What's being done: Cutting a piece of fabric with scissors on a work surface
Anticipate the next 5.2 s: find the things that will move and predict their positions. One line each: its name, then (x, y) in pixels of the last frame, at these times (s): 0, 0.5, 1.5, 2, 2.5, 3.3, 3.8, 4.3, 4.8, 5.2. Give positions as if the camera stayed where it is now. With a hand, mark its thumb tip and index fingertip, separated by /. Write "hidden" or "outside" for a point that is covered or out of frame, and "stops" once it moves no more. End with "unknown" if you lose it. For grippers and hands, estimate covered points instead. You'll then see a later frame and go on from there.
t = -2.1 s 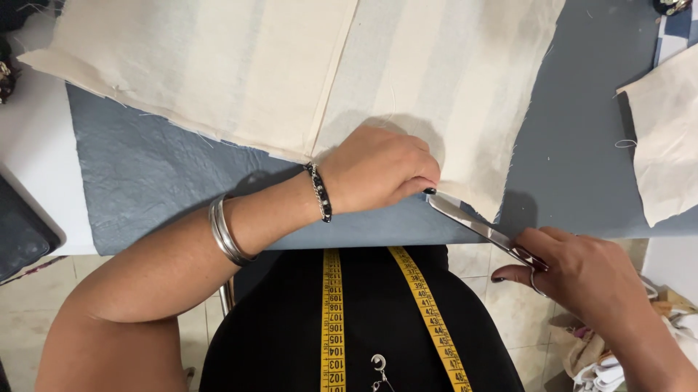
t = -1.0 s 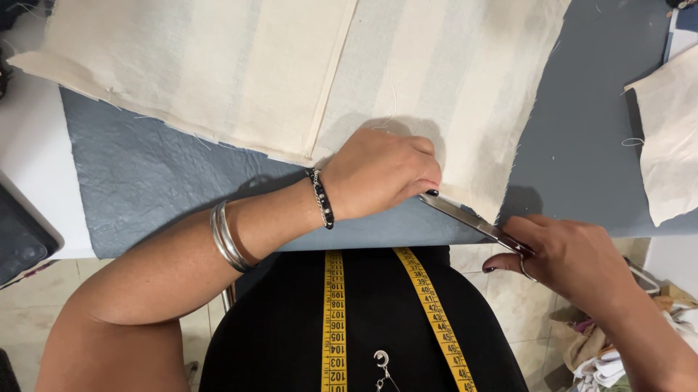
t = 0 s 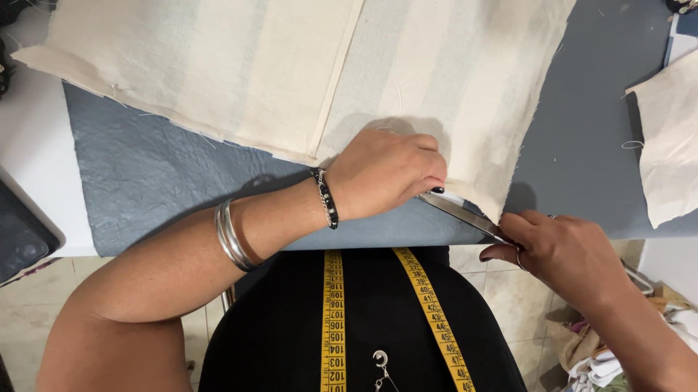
left hand: (442, 180)/(429, 189) (442, 179)/(430, 188) (409, 173)/(398, 184) (412, 175)/(402, 190) (414, 178)/(406, 189) (423, 179)/(418, 194) (402, 197)/(398, 188) (405, 177)/(398, 191) (406, 178)/(401, 188) (400, 172)/(399, 186)
right hand: (486, 254)/(522, 241) (481, 258)/(516, 239) (484, 258)/(516, 239) (480, 260)/(519, 241) (477, 261)/(512, 239) (488, 260)/(522, 239) (486, 253)/(518, 238) (484, 255)/(517, 238) (484, 253)/(511, 231) (482, 245)/(510, 232)

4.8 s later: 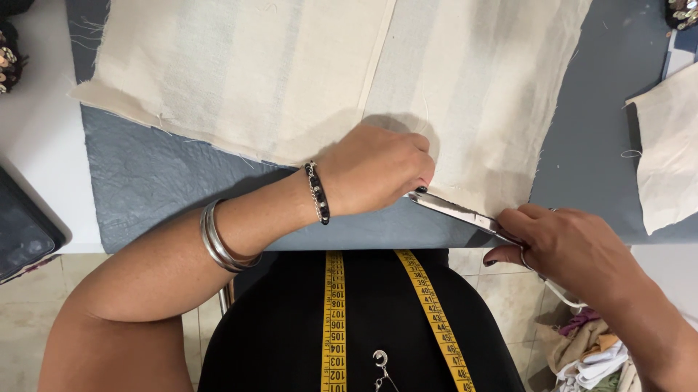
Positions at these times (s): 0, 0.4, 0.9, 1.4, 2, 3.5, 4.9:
metal scissors: (485, 223) (484, 220) (481, 220) (478, 219) (473, 217) (482, 214) (482, 209)
large cream fabric panel with center seam: (351, 87) (352, 86) (352, 86) (352, 86) (353, 85) (365, 83) (365, 83)
left hand: (417, 181)/(412, 191) (411, 175)/(410, 188) (411, 177)/(402, 191) (415, 173)/(408, 188) (427, 176)/(416, 190) (415, 172)/(394, 187) (420, 172)/(409, 184)
right hand: (489, 256)/(516, 236) (488, 248)/(516, 236) (484, 252)/(515, 235) (481, 256)/(510, 233) (475, 251)/(505, 231) (489, 252)/(520, 233) (489, 239)/(515, 221)

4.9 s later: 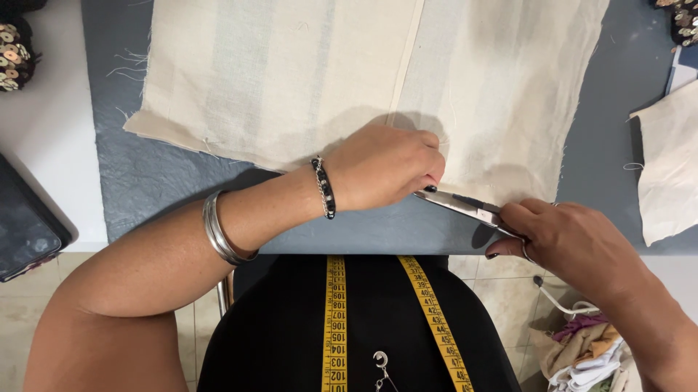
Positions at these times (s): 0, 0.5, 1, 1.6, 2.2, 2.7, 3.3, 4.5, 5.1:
metal scissors: (486, 217) (486, 216) (480, 214) (477, 217) (479, 214) (474, 212) (477, 207) (474, 211) (468, 207)
large cream fabric panel with center seam: (376, 89) (376, 90) (389, 54) (388, 63) (383, 70) (378, 85) (371, 87) (375, 76) (376, 74)
left hand: (428, 179)/(416, 190) (431, 177)/(416, 188) (428, 181)/(419, 192) (410, 188)/(392, 196) (410, 173)/(397, 183) (409, 176)/(403, 183) (392, 166)/(397, 181) (393, 173)/(382, 183) (393, 171)/(383, 184)
right hand: (493, 247)/(520, 230) (492, 243)/(519, 227) (487, 240)/(516, 230) (477, 262)/(506, 240) (483, 255)/(506, 229) (480, 249)/(506, 230) (489, 232)/(503, 214) (482, 246)/(504, 223) (477, 230)/(498, 218)

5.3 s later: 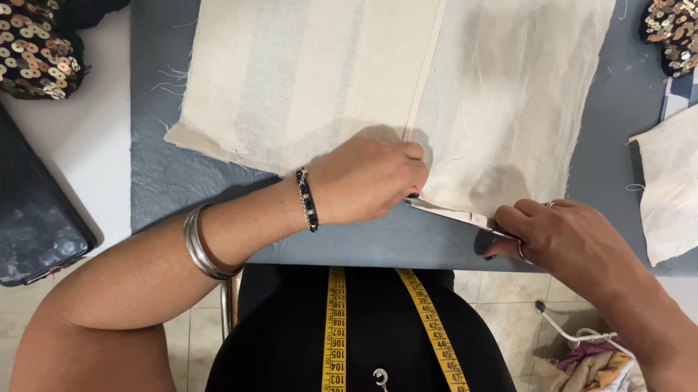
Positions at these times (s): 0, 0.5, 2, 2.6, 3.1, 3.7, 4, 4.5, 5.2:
metal scissors: (480, 221) (479, 222) (412, 188) (411, 187) (423, 198) (477, 234) (478, 231) (475, 223) (477, 219)
large cream fabric panel with center seam: (396, 93) (395, 94) (414, 95) (414, 102) (416, 111) (417, 105) (418, 104) (421, 97) (420, 98)
left hand: (412, 186)/(401, 195) (412, 186)/(397, 196) (395, 200)/(382, 201) (396, 186)/(389, 194) (419, 211)/(409, 205) (392, 197)/(400, 204) (399, 193)/(397, 208) (402, 205)/(406, 198) (393, 193)/(394, 208)
right hand: (490, 246)/(506, 232) (491, 253)/(509, 235) (421, 204)/(430, 201) (420, 201)/(431, 210) (432, 210)/(446, 220) (480, 273)/(510, 248) (486, 262)/(518, 245) (489, 242)/(519, 233) (494, 240)/(519, 227)

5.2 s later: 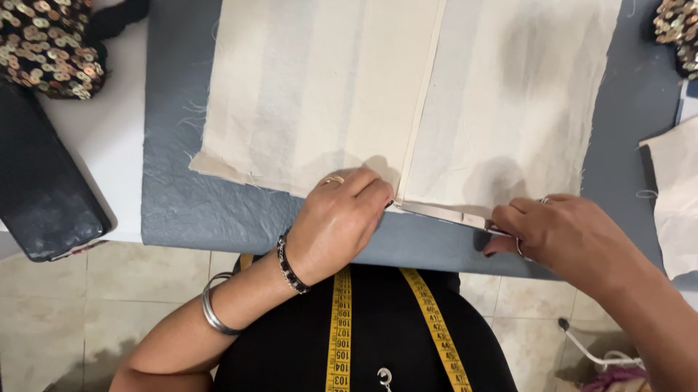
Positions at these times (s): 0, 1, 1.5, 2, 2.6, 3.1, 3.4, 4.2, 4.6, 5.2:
metal scissors: (473, 222) (468, 221) (459, 223) (454, 224) (456, 225) (484, 222) (406, 218) (410, 194) (409, 193) (431, 178)
large cream fabric panel with center seam: (406, 100) (414, 102) (427, 118) (436, 126) (434, 129) (430, 126) (425, 125) (420, 124) (418, 123) (437, 118)
left hand: (380, 191)/(380, 205) (385, 193)/(388, 199) (384, 196)/(392, 196) (383, 198)/(393, 198) (382, 199)/(392, 198) (388, 207)/(376, 211) (378, 206)/(377, 196) (389, 225)/(397, 223) (372, 220)/(398, 218) (396, 223)/(403, 213)
right hand: (489, 244)/(516, 232) (489, 256)/(497, 226) (477, 254)/(504, 241) (471, 243)/(497, 233) (478, 237)/(508, 234) (496, 264)/(496, 235) (423, 222)/(428, 211) (447, 206)/(435, 213) (438, 205)/(438, 208) (463, 184)/(459, 185)

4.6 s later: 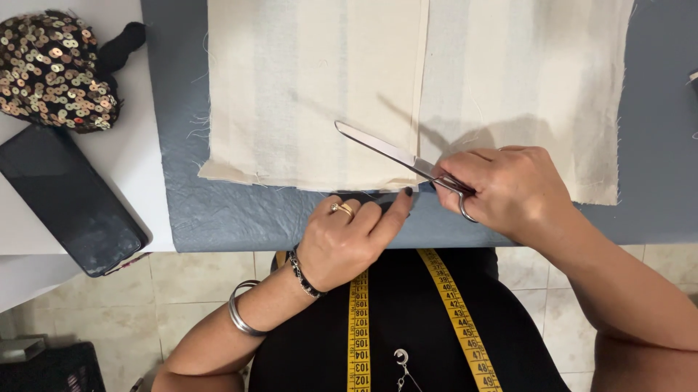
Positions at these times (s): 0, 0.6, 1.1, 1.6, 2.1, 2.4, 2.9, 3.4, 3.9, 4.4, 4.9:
metal scissors: (420, 168) (438, 148) (443, 142) (515, 212) (505, 186) (507, 183) (502, 184) (507, 182) (499, 184) (496, 182) (492, 180)
large cream fabric panel with center seam: (417, 93) (435, 83) (444, 68) (422, 59) (411, 59) (410, 58) (404, 59) (399, 61) (395, 74) (383, 78) (384, 75)
left hand: (381, 200)/(407, 194) (407, 199)/(414, 188) (430, 176)/(403, 164) (431, 159)/(407, 179) (431, 164)/(421, 171) (435, 163)/(421, 168) (428, 175)/(405, 177) (410, 177)/(393, 175) (408, 163)/(389, 176) (368, 156)/(370, 170) (367, 154)/(373, 170)
right hand: (451, 175)/(452, 179) (474, 150)/(469, 151) (467, 155)/(472, 156) (527, 250)/(553, 226) (514, 219)/(539, 196) (521, 221)/(540, 189) (513, 216)/(528, 190) (524, 239)/(551, 201) (513, 223)/(536, 196) (508, 224)/(538, 192) (505, 210)/(534, 186)

